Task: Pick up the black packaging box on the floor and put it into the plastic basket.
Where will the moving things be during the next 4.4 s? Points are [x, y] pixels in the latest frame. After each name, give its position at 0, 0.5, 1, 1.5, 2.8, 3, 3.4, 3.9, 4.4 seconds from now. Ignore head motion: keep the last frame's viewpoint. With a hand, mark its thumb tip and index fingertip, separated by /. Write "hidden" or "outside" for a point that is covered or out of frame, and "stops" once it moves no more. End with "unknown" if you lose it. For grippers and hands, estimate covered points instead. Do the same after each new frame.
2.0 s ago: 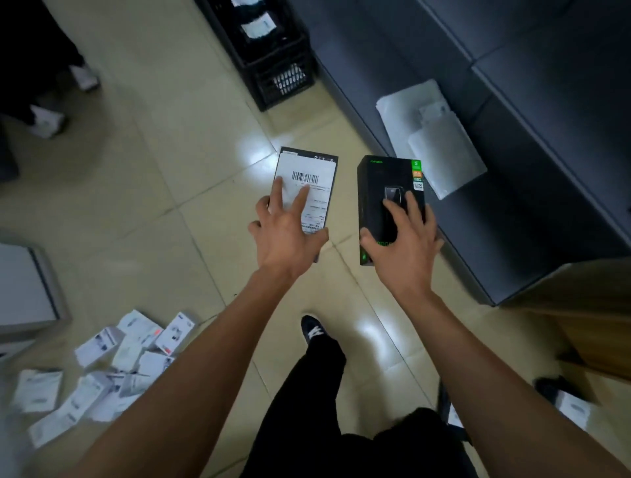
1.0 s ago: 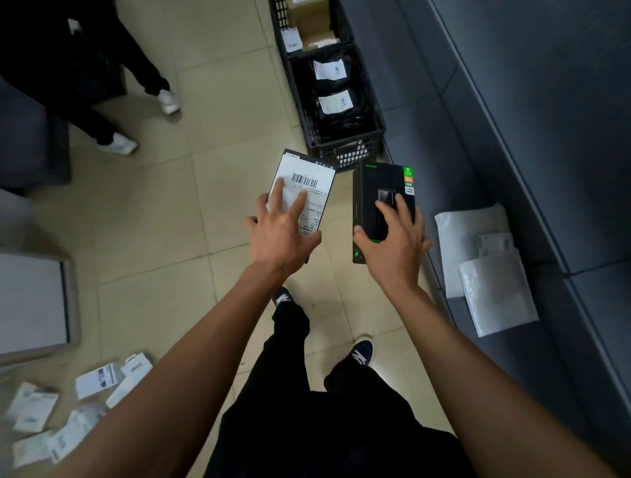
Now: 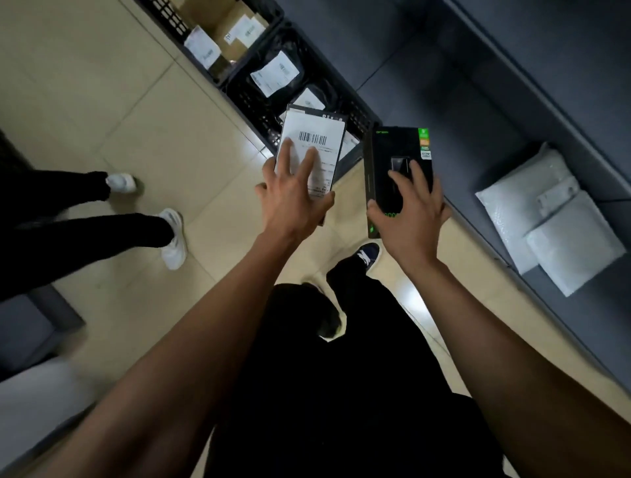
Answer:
black packaging box with white label and green edge: [311, 156] [241, 37] [291, 72] [320, 110] [336, 132] [335, 131] [321, 111] stops
black Onda box with colored stickers: [398, 179] [340, 146] [335, 158] [339, 170] [338, 165] [338, 165] [335, 155] [309, 136] [311, 126]
left hand: [331, 194]/[312, 151] [296, 135]/[289, 93] [309, 142]/[312, 117] [325, 156]/[329, 135] [337, 163]/[347, 146] [336, 163]/[345, 147] [322, 150]/[328, 141] [296, 137]/[314, 120] [296, 129]/[305, 116]
right hand: [372, 203]/[389, 174] [313, 156]/[339, 140] [310, 161]/[335, 158] [315, 172]/[339, 170] [316, 168]/[336, 170] [316, 168]/[337, 168] [316, 155]/[337, 157] [302, 124]/[316, 127] [317, 115]/[330, 122]

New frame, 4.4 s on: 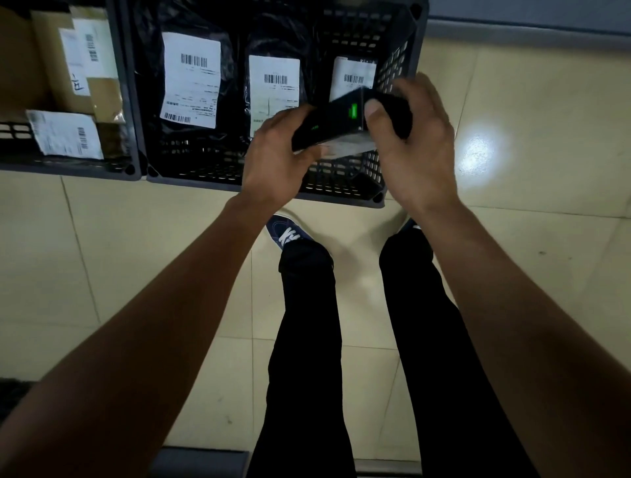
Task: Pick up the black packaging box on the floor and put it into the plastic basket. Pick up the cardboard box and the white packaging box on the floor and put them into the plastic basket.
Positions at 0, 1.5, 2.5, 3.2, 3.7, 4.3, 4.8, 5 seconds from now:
black Onda box with colored stickers: [350, 123] [357, 91] [354, 87] [361, 79] [361, 79] [361, 79] hidden hidden
left hand: [322, 149]/[315, 111] [326, 128]/[324, 93] [330, 131]/[341, 105] [334, 111]/[335, 91] [373, 152]/[374, 116] outside unknown
right hand: [372, 100]/[388, 85] [349, 144]/[370, 93] [361, 126]/[362, 96] [358, 116]/[360, 91] [453, 148]/[439, 124] outside unknown

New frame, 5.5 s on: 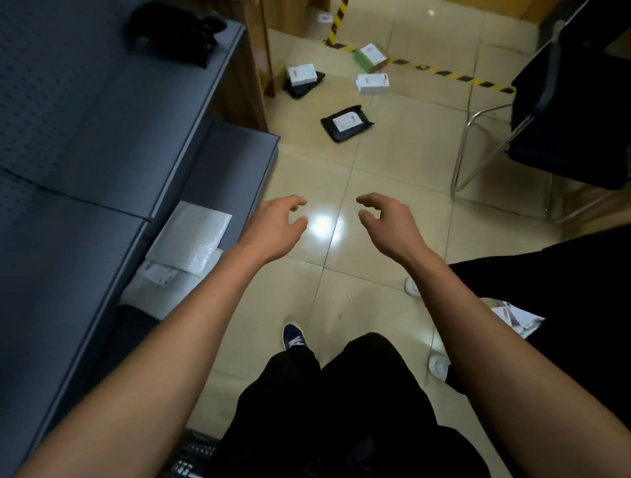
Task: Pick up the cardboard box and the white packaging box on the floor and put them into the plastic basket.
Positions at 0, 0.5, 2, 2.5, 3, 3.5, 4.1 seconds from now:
left hand: [304, 215]/[304, 198] [374, 117]/[373, 107] outside outside outside [393, 41]/[384, 49] [389, 80]/[376, 77]
right hand: [365, 212]/[358, 199] [425, 132]/[418, 125] outside outside outside [396, 33]/[388, 29] [386, 68]/[376, 61]

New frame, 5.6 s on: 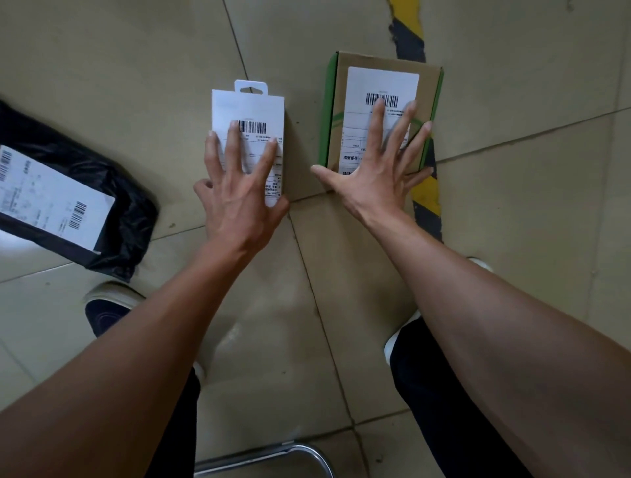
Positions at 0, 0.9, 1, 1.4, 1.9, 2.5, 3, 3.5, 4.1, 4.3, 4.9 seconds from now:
white packaging box with hang tab: [247, 146] [49, 23] hidden hidden hidden hidden hidden hidden hidden hidden hidden
brown cardboard box with green sides: [382, 116] [521, 126] outside hidden hidden hidden hidden hidden hidden hidden hidden
left hand: [283, 195]/[269, 142] [192, 242]/[159, 105] unknown
right hand: [310, 167]/[384, 104] [337, 274]/[533, 90] unknown

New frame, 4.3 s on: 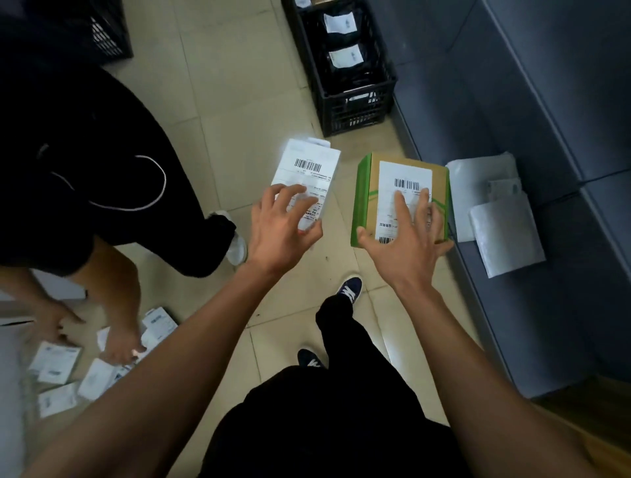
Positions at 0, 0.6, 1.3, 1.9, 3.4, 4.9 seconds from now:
white packaging box with hang tab: [305, 182] [308, 39] outside outside [366, 86] outside
brown cardboard box with green sides: [401, 202] [391, 64] outside [393, 6] [367, 105] outside
left hand: [316, 219]/[309, 202] [317, 84]/[312, 64] outside outside [341, 103]/[363, 98] outside
right hand: [359, 233]/[399, 194] [353, 92]/[390, 62] [360, 2]/outside [363, 4]/[401, 6] [349, 98]/[369, 111] [329, 2]/[346, 2]

